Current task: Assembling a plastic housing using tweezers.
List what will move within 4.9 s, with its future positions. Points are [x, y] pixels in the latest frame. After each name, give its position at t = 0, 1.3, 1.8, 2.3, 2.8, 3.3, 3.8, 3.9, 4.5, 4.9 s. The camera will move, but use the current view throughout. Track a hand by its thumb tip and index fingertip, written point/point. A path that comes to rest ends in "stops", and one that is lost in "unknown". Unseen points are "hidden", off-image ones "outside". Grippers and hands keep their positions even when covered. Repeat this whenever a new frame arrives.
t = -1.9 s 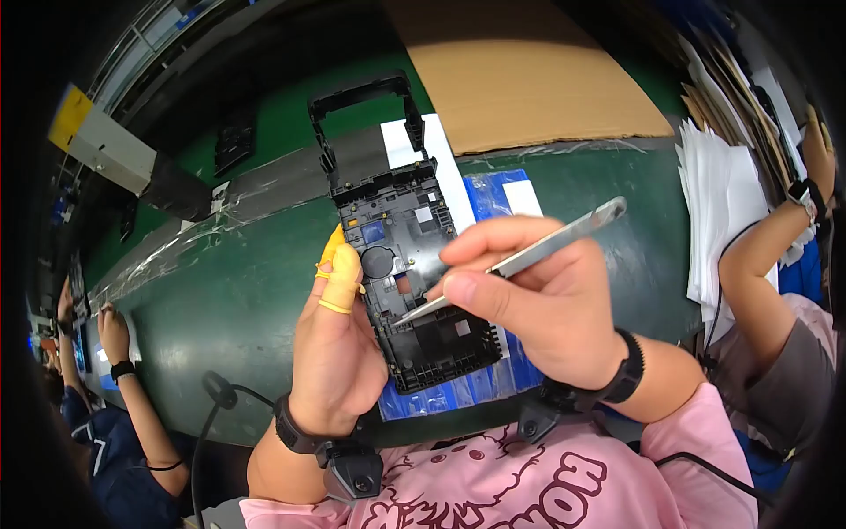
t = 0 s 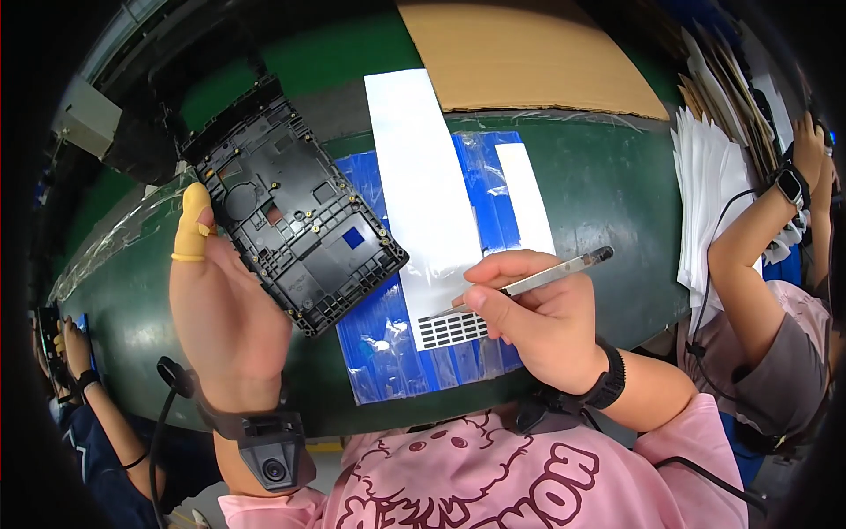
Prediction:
metal tweezers: [526, 283] [504, 221] [501, 221] [531, 176] [576, 145] [556, 177] [534, 131] [564, 129] [629, 139] [565, 134]
black plastic housing: [284, 205] [412, 240] [403, 234] [393, 229] [258, 81] stops
left hand: [199, 203]/[224, 177] [337, 216]/[361, 187] unknown
right hand: [474, 295]/[471, 279] [461, 236]/[454, 202] [454, 236]/[448, 203] [508, 165]/[498, 145] [543, 128]/[536, 121] [521, 179]/[505, 170] [500, 124]/[492, 116] [529, 118]/[522, 113] [582, 119]/[584, 111] [539, 139]/[537, 138]

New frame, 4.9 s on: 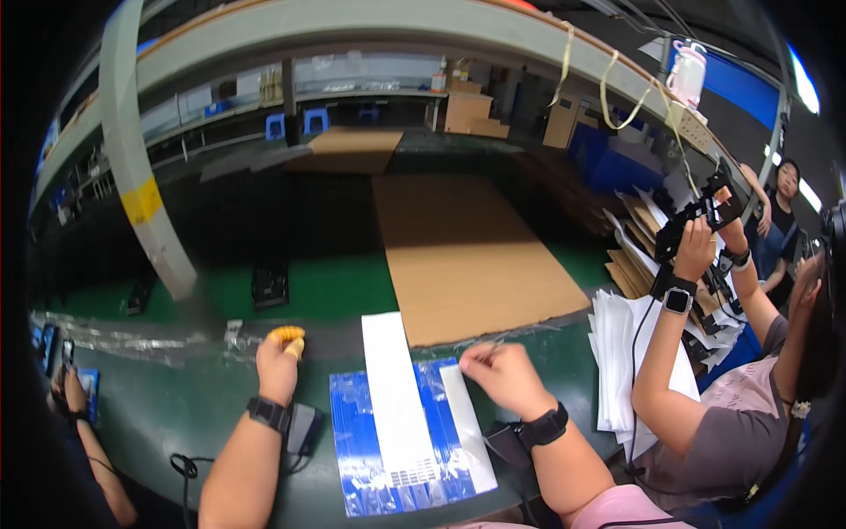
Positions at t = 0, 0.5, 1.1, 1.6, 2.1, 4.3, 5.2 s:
metal tweezers: [484, 357] [498, 350] [506, 348] stops
right hand: [466, 364]/[467, 362] [484, 348]/[480, 345] [485, 347]/[477, 340] [480, 351]/[468, 345] [471, 359]/[465, 350] [476, 346]/[459, 347] [483, 338]/[466, 343]

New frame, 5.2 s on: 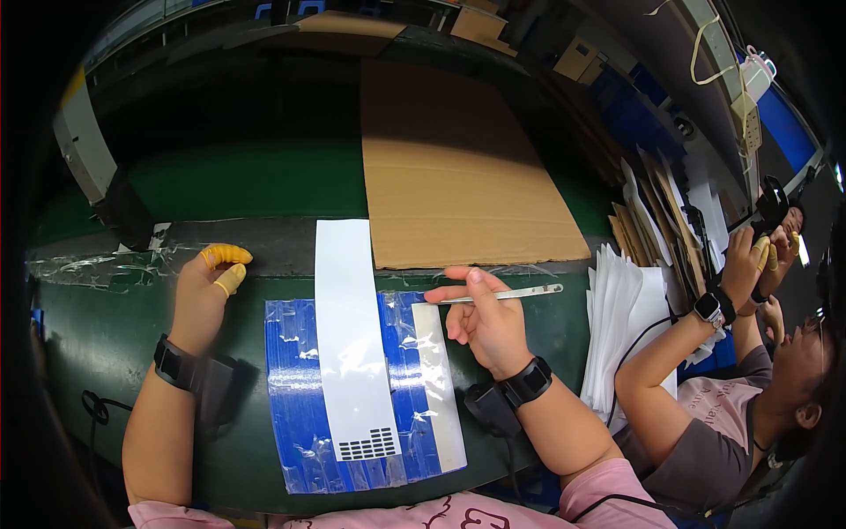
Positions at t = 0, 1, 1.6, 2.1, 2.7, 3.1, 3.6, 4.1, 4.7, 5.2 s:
metal tweezers: [500, 295] [498, 294] [488, 288] [490, 288] [490, 287] stops
right hand: [475, 272]/[449, 274] [460, 291]/[455, 269] [460, 292]/[457, 274] stops

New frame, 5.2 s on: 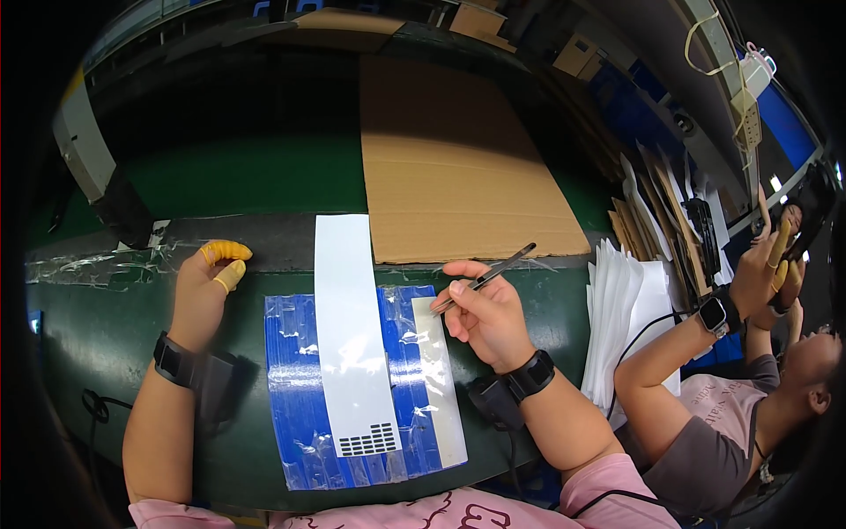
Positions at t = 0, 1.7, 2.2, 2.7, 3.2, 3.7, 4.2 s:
right hand: [459, 284]/[450, 269] [454, 299]/[448, 264] [456, 304]/[450, 259] [452, 287]/[440, 268] [458, 278]/[450, 270] [455, 283]/[449, 270] [456, 286]/[450, 271]

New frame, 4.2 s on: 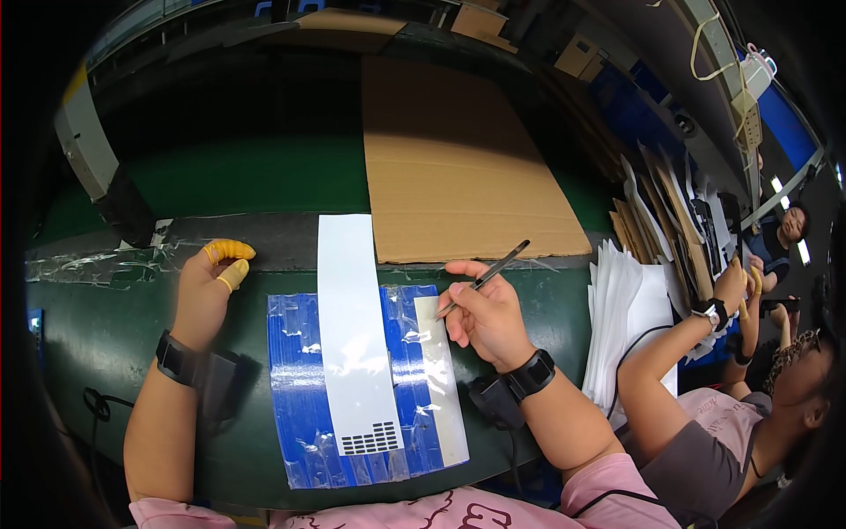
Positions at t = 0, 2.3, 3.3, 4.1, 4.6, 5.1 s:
left hand: [244, 265]/[249, 254] [243, 265]/[248, 254] [315, 459]/[309, 438] unknown
right hand: [458, 284]/[452, 270] [454, 282]/[443, 273] [446, 266]/[439, 266] [451, 268]/[444, 271] [459, 271]/[450, 269] [463, 271]/[457, 272]

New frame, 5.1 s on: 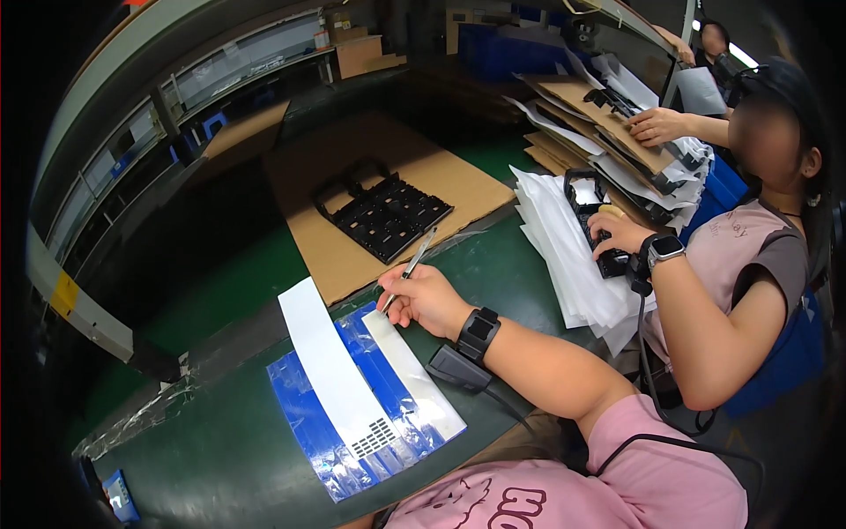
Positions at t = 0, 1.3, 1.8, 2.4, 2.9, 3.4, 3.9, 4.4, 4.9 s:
metal tweezers: [408, 270] [408, 271] [401, 268] [409, 262] [396, 382] [426, 380] [429, 380] [426, 380] [403, 387]
black plastic housing: [364, 220] [364, 220] [364, 220] [250, 291] [263, 394] [271, 394] [289, 391] [287, 394] [295, 397]
left hand: [123, 510]/[122, 501] outside/[257, 509] [334, 243]/[331, 253] [213, 303]/[224, 296] [231, 403]/[243, 385] [251, 416]/[253, 391] [268, 412]/[272, 391] [269, 412]/[271, 389] [277, 414]/[279, 389]
right hand: [389, 280]/[388, 283] [386, 283]/[383, 288] [381, 283]/[377, 287] [387, 274]/[382, 279] [369, 383]/[360, 391] [401, 389]/[401, 381] [400, 392]/[399, 382] [401, 392]/[400, 381] [384, 397]/[378, 378]

